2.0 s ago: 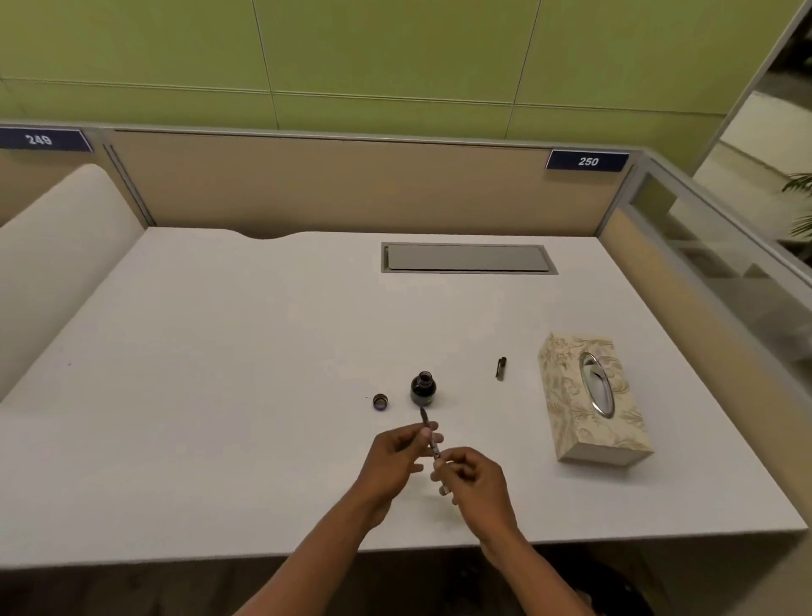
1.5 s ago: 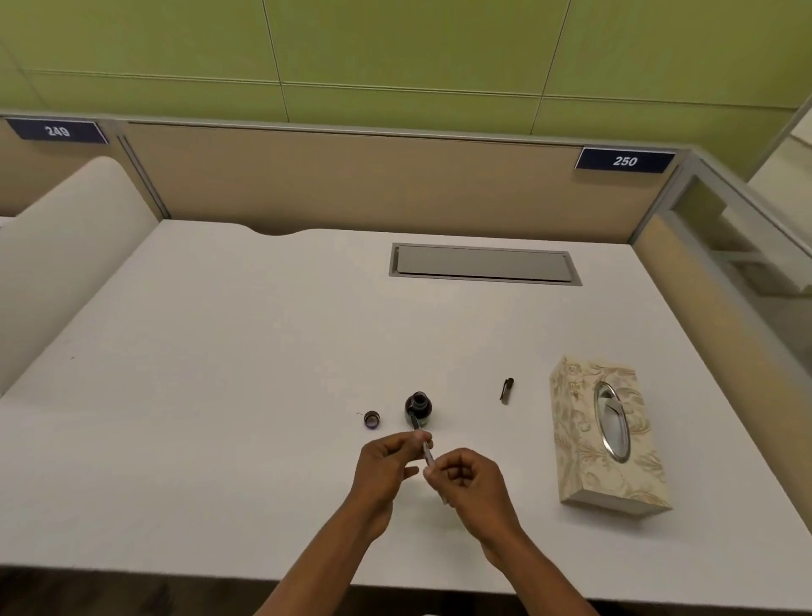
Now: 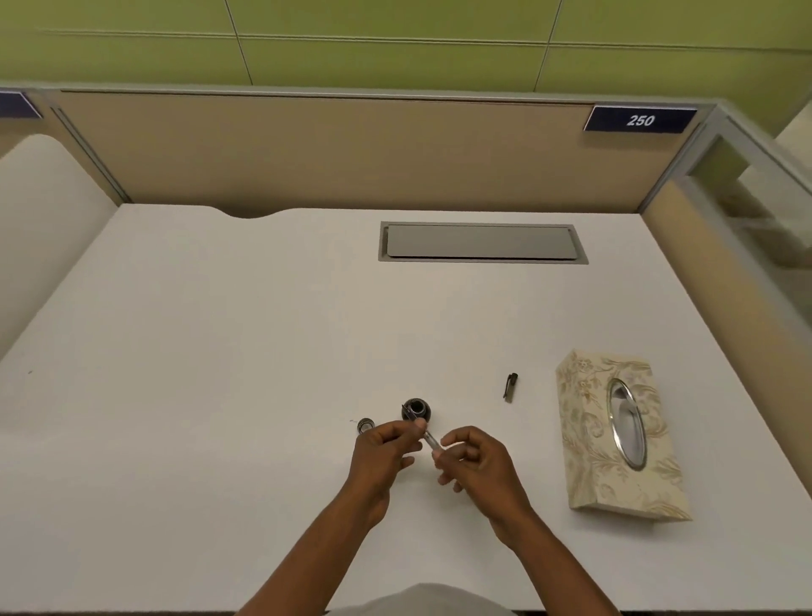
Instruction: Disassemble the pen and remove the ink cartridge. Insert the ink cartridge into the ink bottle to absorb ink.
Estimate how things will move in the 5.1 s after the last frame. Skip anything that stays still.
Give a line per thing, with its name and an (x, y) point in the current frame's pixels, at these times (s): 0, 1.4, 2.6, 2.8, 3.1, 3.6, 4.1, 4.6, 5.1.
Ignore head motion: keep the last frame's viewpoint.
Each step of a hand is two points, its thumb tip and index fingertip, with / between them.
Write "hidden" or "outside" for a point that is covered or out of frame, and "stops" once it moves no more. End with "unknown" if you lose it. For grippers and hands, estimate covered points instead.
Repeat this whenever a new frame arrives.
pen nib section with red-tipped ink cartridge: (421, 428) (415, 434) (424, 440) (428, 438) (439, 414) (434, 399) (426, 384) (421, 388) (419, 389)
silver pen barrel: (439, 450) (498, 449) (478, 449) stops
left hand: (423, 423)/(427, 431) (404, 419)/(408, 425) (420, 431)/(424, 436) (420, 428)/(425, 436) (411, 426)/(417, 442) (426, 398)/(433, 386) (422, 393)/(427, 384) (418, 398)/(423, 390) (417, 398)/(420, 392)
right hand: (434, 447)/(439, 445) (491, 449)/(493, 442) (443, 458)/(450, 447) (452, 451)/(451, 447) (466, 424)/(464, 422) (459, 394)/(454, 392) (421, 359)/(426, 354) (414, 368)/(419, 363) (424, 367)/(417, 364)

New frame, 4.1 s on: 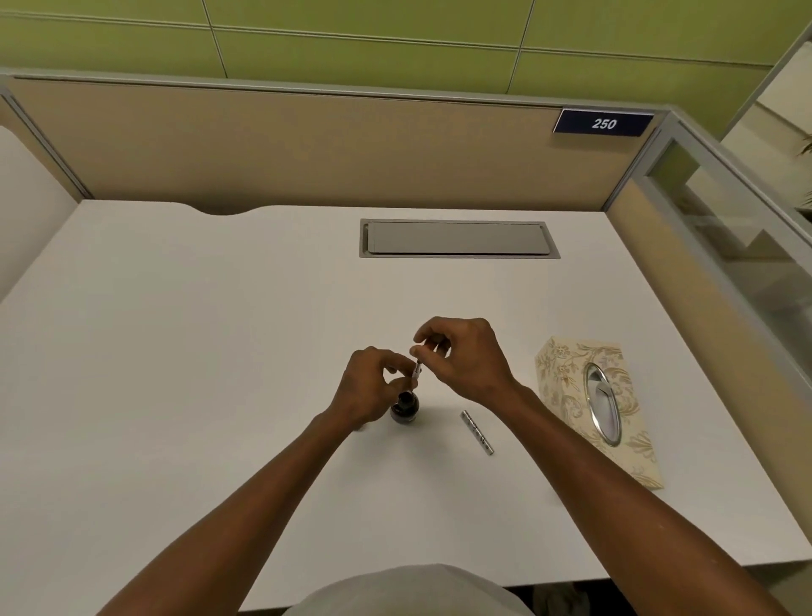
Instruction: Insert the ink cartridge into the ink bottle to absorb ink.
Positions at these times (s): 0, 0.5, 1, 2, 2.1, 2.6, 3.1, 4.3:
right hand: (413, 348)/(418, 342) (405, 357)/(410, 352) (414, 356)/(408, 354) (407, 360)/(407, 361) (408, 361)/(408, 361) (409, 360)/(410, 361) (411, 358)/(410, 361) (405, 366)/(409, 362)

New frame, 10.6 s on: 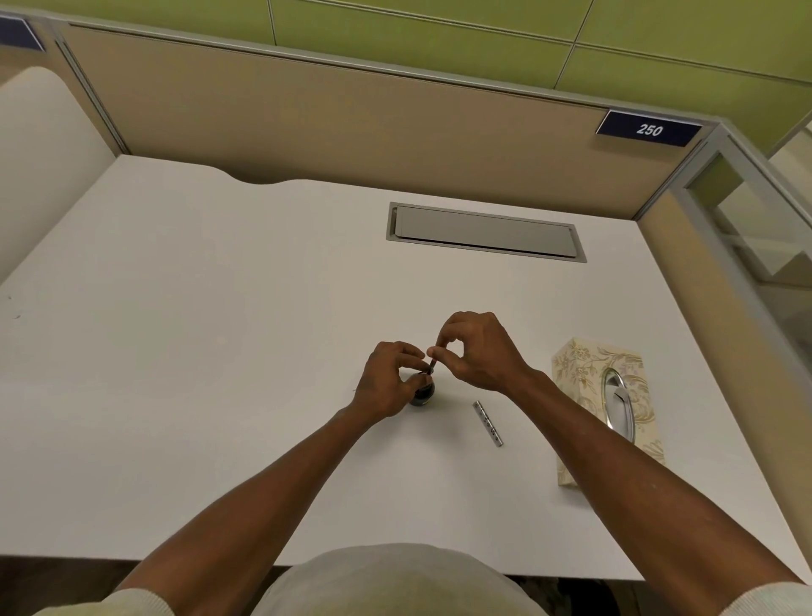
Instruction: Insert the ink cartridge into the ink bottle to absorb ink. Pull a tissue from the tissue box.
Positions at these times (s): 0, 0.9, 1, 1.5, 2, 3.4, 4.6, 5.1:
pen nib section with red-tipped ink cartridge: (430, 370) (430, 367) (430, 367) (429, 365) (429, 362) (430, 359) (422, 354) (420, 351)
right hand: (431, 350)/(441, 353) (432, 343)/(444, 349) (433, 343)/(445, 349) (429, 342)/(439, 347) (430, 341)/(439, 344) (431, 340)/(441, 343) (498, 350)/(496, 352) (612, 390)/(635, 379)

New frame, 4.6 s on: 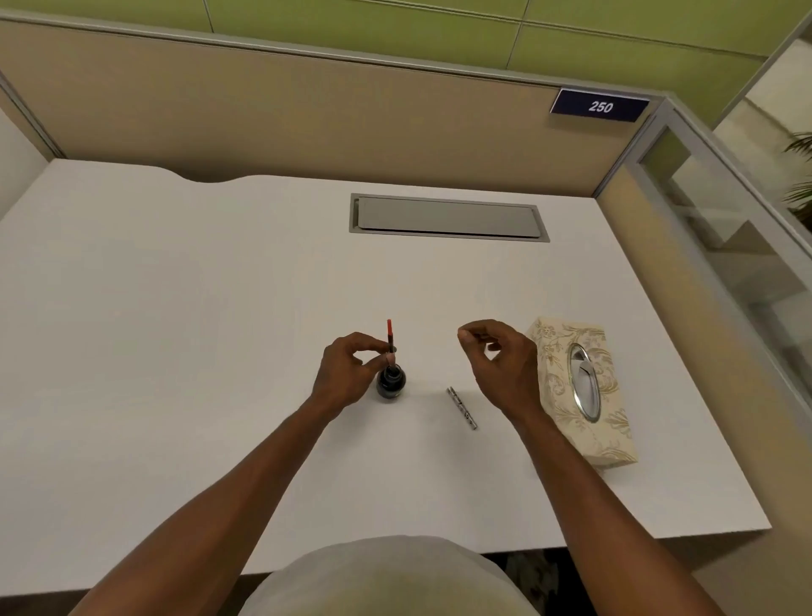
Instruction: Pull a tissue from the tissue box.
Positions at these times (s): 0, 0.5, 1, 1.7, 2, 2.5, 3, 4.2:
white tissue: hidden hidden hidden (592, 382) (597, 380) (602, 371) (604, 368) (605, 365)
right hand: (465, 334)/(463, 337) (578, 364)/(599, 352) (584, 369)/(579, 374) (613, 366)/(605, 366) (620, 362)/(614, 364) (637, 348)/(630, 349) (645, 339)/(639, 340) (621, 342)/(624, 333)

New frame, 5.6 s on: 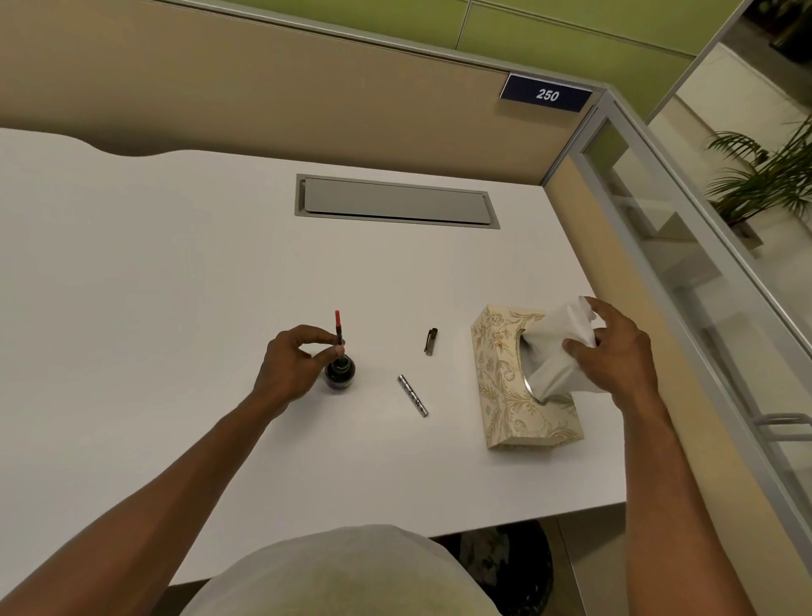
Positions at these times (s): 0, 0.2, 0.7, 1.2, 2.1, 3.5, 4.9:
white tissue: (558, 348) (553, 351) (502, 354) (511, 372) (520, 353) (526, 356) (553, 355)
right hand: (566, 344)/(583, 300) (558, 347)/(574, 307) (453, 400)/(467, 341) (540, 386)/(548, 361) (538, 360)/(532, 364) (538, 346)/(542, 341) (549, 365)/(550, 356)

